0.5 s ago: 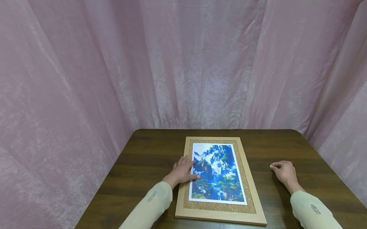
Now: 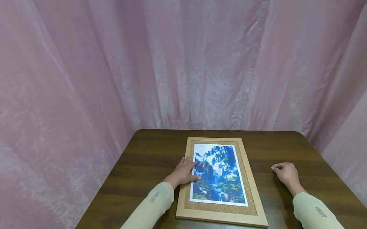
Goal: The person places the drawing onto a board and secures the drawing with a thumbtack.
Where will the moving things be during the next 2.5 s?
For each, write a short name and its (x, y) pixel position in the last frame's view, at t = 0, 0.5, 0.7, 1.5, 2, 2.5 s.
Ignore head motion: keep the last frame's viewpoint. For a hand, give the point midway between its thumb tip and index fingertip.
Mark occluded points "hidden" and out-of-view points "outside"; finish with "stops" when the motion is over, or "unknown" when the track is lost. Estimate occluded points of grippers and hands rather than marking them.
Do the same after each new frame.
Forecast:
small light-blue thumbtack: (272, 167) (272, 164) (269, 160) (250, 151) (243, 146) (235, 142)
right hand: (271, 167) (270, 163) (267, 160) (249, 149) (241, 145) (233, 141)

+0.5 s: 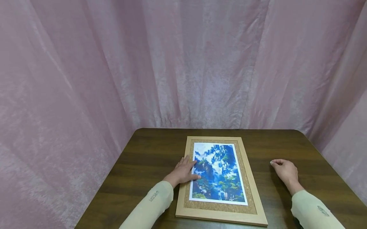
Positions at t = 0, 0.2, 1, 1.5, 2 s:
small light-blue thumbtack: (271, 163) (268, 159) (250, 150) (243, 145) (235, 141)
right hand: (269, 162) (267, 159) (248, 148) (241, 144) (233, 140)

